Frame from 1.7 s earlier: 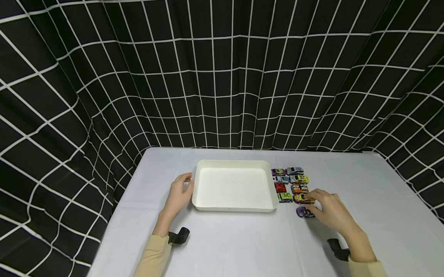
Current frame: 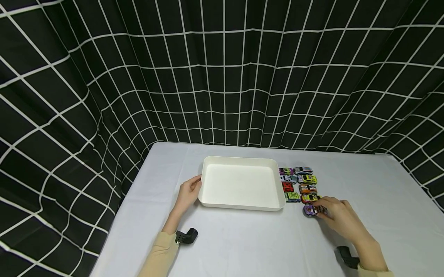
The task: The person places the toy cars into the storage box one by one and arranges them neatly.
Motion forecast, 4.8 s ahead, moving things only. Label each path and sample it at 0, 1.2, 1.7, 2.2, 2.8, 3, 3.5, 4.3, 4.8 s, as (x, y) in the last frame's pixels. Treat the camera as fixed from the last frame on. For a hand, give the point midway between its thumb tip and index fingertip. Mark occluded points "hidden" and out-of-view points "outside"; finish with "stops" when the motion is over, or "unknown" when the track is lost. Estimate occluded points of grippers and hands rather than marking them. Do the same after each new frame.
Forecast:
purple toy car: (314, 210) (277, 171) (256, 167) (235, 166) (219, 165) (216, 165) stops
right hand: (320, 210) (281, 171) (261, 167) (238, 167) (223, 167) (221, 167) (218, 167) (219, 165) (237, 161)

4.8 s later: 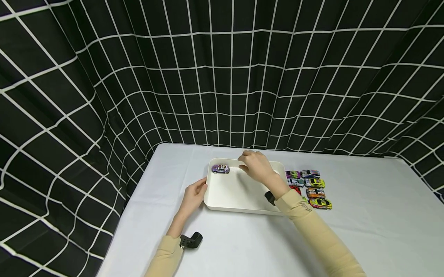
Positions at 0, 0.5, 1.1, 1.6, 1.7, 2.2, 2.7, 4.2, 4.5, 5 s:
yellow toy car with red trim: (321, 203) (321, 203) (321, 203) (321, 203) (321, 203) (320, 202) (320, 203) (293, 179) (281, 175) (258, 173)
right hand: (243, 164) (272, 164) (310, 180) (324, 198) (325, 200) (326, 203) (326, 204) (298, 180) (285, 175) (263, 174)

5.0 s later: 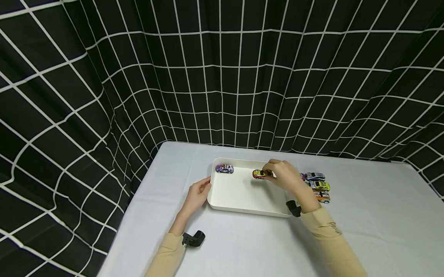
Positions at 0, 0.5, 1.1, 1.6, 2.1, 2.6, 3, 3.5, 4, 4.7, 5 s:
yellow toy car with red trim: (263, 174) (246, 175) (234, 174) (227, 174) (223, 175) stops
right hand: (268, 175) (251, 177) (240, 177) (233, 177) (229, 176) (228, 177) (229, 174) (248, 168) (281, 174) (317, 190) (323, 194)

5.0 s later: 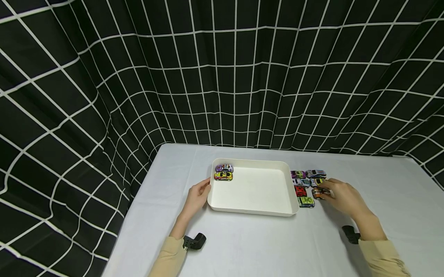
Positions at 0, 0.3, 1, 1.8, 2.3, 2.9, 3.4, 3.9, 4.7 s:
orange and white toy car: (322, 193) (322, 193) (322, 194) (310, 183) (288, 177) (260, 179) (240, 183) (228, 184) (220, 184)
right hand: (324, 191) (325, 192) (326, 194) (313, 183) (291, 178) (263, 180) (244, 184) (232, 184) (224, 185)

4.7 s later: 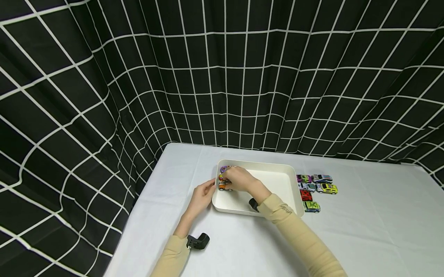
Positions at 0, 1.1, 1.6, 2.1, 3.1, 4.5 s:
right hand: (230, 187) (245, 178) (279, 174) (310, 179) (334, 189) (336, 189)

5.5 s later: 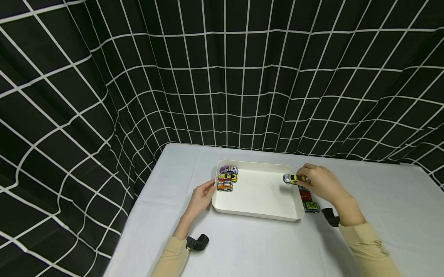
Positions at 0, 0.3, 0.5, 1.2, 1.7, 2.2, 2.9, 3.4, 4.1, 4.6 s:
yellow and silver toy car: (295, 178) (279, 182) (269, 184) (241, 192) (230, 193) (226, 194) stops
right hand: (301, 181) (286, 184) (276, 186) (249, 193) (238, 194) (233, 195) (233, 197) (237, 191) (283, 181) (318, 179)

